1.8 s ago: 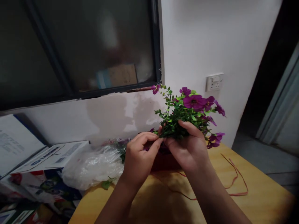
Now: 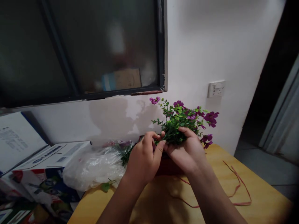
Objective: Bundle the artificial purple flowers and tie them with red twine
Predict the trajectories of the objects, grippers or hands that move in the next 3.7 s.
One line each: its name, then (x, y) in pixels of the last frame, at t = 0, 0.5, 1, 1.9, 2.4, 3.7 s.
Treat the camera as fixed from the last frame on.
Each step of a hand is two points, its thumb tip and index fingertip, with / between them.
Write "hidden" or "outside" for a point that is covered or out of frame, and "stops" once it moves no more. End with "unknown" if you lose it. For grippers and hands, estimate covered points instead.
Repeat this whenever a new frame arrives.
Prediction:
left hand: (162, 143)/(161, 139) (163, 146)/(165, 144) (164, 143)/(167, 144) (164, 144)/(159, 136) (164, 142)/(162, 138) (167, 145)/(166, 140)
right hand: (177, 129)/(174, 127) (177, 129)/(177, 128) (177, 130)/(180, 130) (172, 131)/(174, 129) (168, 140)/(172, 132) (163, 132)/(164, 131)

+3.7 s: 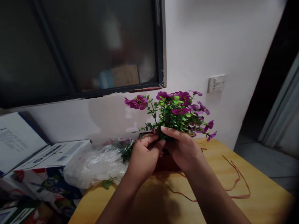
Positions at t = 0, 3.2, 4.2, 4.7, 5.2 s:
bunch of artificial purple flowers: (175, 114) (174, 122) (177, 120) (174, 119) (177, 119)
left hand: (166, 142)/(165, 137) (163, 147)/(165, 154) (169, 144)/(168, 152) (169, 142)/(166, 149) (168, 146)/(169, 157)
right hand: (162, 129)/(163, 128) (187, 118)/(185, 118) (179, 126)/(178, 117) (172, 136)/(176, 120) unknown

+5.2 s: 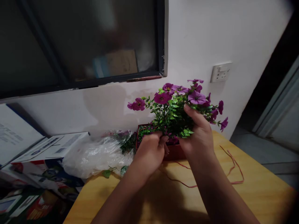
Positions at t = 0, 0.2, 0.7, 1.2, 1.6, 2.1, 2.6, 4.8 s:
bunch of artificial purple flowers: (178, 110) (177, 110) (179, 111) (166, 101) (174, 107) (174, 111) (192, 104) (204, 106)
left hand: (167, 137)/(168, 148) (166, 137)/(167, 148) (174, 142)/(171, 151) (161, 130)/(160, 138) (156, 134)/(160, 138) (157, 146)/(164, 140) (170, 135)/(168, 147) (164, 137)/(167, 131)

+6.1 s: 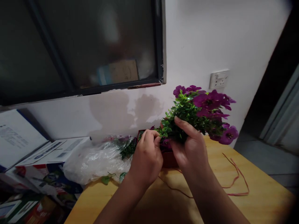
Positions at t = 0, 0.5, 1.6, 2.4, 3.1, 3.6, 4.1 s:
bunch of artificial purple flowers: (193, 115) (194, 115) (166, 125) (190, 117) (187, 113) (191, 112) (189, 115)
left hand: (157, 138)/(161, 140) (158, 139)/(161, 141) (124, 129)/(141, 129) (167, 142)/(161, 154) (166, 142)/(168, 151) (168, 140)/(167, 148) (168, 150)/(165, 156)
right hand: (175, 119)/(179, 117) (176, 118)/(180, 118) (156, 133)/(154, 130) (183, 125)/(183, 127) (177, 125)/(180, 128) (183, 122)/(185, 128) (182, 124)/(183, 127)

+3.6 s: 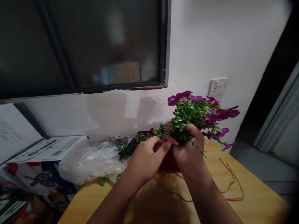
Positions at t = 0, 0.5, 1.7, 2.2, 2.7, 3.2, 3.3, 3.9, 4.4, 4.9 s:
bunch of artificial purple flowers: (192, 116) (190, 118) (190, 117) (151, 98) (175, 114) (174, 116) (175, 114) (179, 114) (181, 113) (179, 111)
left hand: (170, 142)/(167, 150) (169, 152)/(166, 158) (165, 145)/(165, 151) (140, 130)/(142, 143) (164, 144)/(163, 150) (169, 149)/(166, 156) (170, 149)/(167, 156) (170, 150)/(167, 156) (172, 150)/(170, 154) (173, 152)/(174, 148)

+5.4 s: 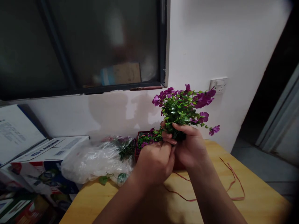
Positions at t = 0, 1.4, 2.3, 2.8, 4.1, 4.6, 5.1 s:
bunch of artificial purple flowers: (180, 110) (184, 111) (186, 114) (185, 112) (179, 115) (182, 114) (188, 113)
left hand: (173, 150)/(172, 149) (171, 148)/(168, 156) (170, 150)/(165, 152) (168, 145)/(166, 153) (172, 145)/(167, 153) (168, 144)/(169, 154) (162, 152)/(171, 151)
right hand: (174, 126)/(174, 126) (184, 120)/(171, 114) (180, 121)/(173, 116) (181, 116)/(175, 119) (176, 121)/(174, 122) (180, 125)/(177, 125) (181, 124)/(179, 123)

